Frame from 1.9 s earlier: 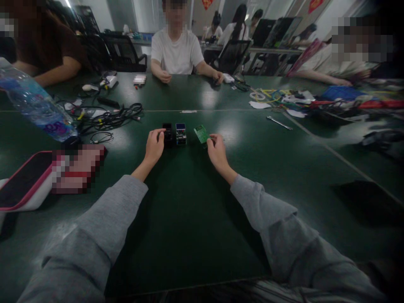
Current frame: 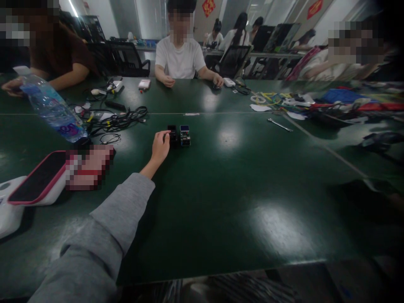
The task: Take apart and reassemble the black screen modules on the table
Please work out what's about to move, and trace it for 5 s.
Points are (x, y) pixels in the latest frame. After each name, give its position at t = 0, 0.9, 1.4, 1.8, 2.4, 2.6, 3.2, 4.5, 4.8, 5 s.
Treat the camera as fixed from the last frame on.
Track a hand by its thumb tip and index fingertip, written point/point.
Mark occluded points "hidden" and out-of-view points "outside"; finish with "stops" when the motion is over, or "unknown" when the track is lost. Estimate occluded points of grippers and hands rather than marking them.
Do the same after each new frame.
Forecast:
green circuit board: hidden hidden hidden (177, 177) (164, 181) stops
black base tray: (366, 202) hidden hidden (179, 178) (166, 182) stops
circuit board with small screen: (185, 136) (185, 136) (185, 136) (185, 136) (185, 136) (185, 136) (187, 136) (192, 140) stops

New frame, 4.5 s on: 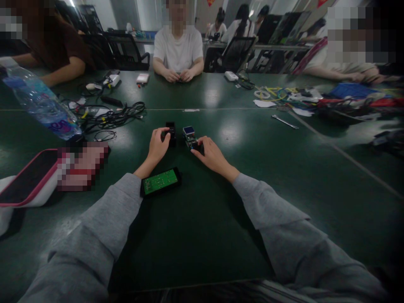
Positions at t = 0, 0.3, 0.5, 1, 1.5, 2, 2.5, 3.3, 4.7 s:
green circuit board: (160, 181) (160, 181) (160, 181) (160, 181) (160, 181) (160, 181) (160, 181) (160, 181) (152, 140)
black base tray: (162, 183) (162, 183) (162, 183) (162, 183) (162, 183) (162, 183) (162, 183) (162, 183) (153, 150)
left hand: (168, 134)/(169, 130) (169, 134)/(169, 130) (169, 133)/(170, 130) (169, 134)/(170, 130) (170, 134)/(171, 130) (169, 134)/(171, 130) (169, 134)/(171, 130) (168, 133)/(169, 130) (145, 125)/(149, 124)
right hand: (193, 150)/(197, 146) (193, 150)/(198, 146) (194, 150)/(199, 144) (195, 150)/(197, 142) (195, 150)/(199, 144) (195, 150)/(199, 144) (195, 149)/(199, 145) (194, 149)/(196, 141) (168, 154)/(164, 145)

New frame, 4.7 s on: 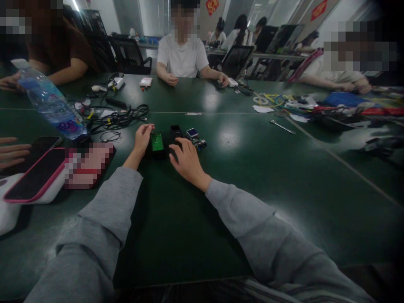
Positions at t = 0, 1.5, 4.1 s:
black cover shell: (176, 135) (176, 135) (314, 169)
left hand: (151, 126)/(154, 126) (153, 128)/(156, 128) (156, 128)/(160, 131)
right hand: (173, 154)/(169, 146) (345, 188)/(369, 163) (294, 166)/(303, 157)

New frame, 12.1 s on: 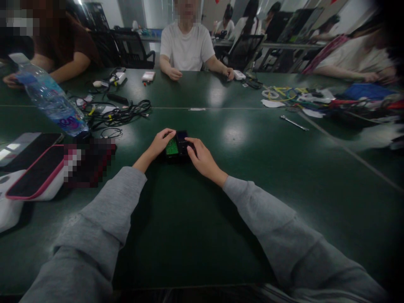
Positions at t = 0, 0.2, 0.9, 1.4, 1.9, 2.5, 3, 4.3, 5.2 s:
black cover shell: (182, 144) (182, 144) (183, 144) (183, 144) (181, 141) (188, 140) (220, 130) (224, 125) (208, 131)
circuit board with small screen: (182, 136) (182, 136) (182, 137) (182, 137) hidden hidden hidden hidden (226, 129)
right hand: (188, 148)/(185, 140) (188, 148)/(185, 140) (188, 148)/(185, 140) (189, 148)/(185, 140) (179, 157)/(175, 144) (185, 153)/(185, 142) (217, 136)/(223, 122) (221, 133)/(228, 118) (205, 142)/(204, 131)

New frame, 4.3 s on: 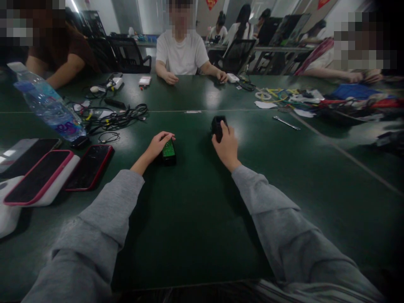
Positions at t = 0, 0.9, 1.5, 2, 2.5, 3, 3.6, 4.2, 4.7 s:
green circuit board: (169, 149) (169, 149) (169, 149) (169, 148) (169, 145) (174, 145) (178, 145) (182, 143) (185, 144)
black base tray: (169, 158) (169, 158) (169, 158) (169, 158) (170, 150) (174, 150) (178, 149) (183, 146) (186, 141)
black cover shell: (218, 127) (203, 133) stops
right hand: (215, 135)/(222, 120) (201, 144)/(200, 133) (200, 141)/(198, 134) (176, 164)/(169, 152) (174, 167)/(164, 159) (180, 158)/(175, 154) (180, 157)/(183, 140) (186, 149)/(189, 139) (192, 147)/(193, 138)

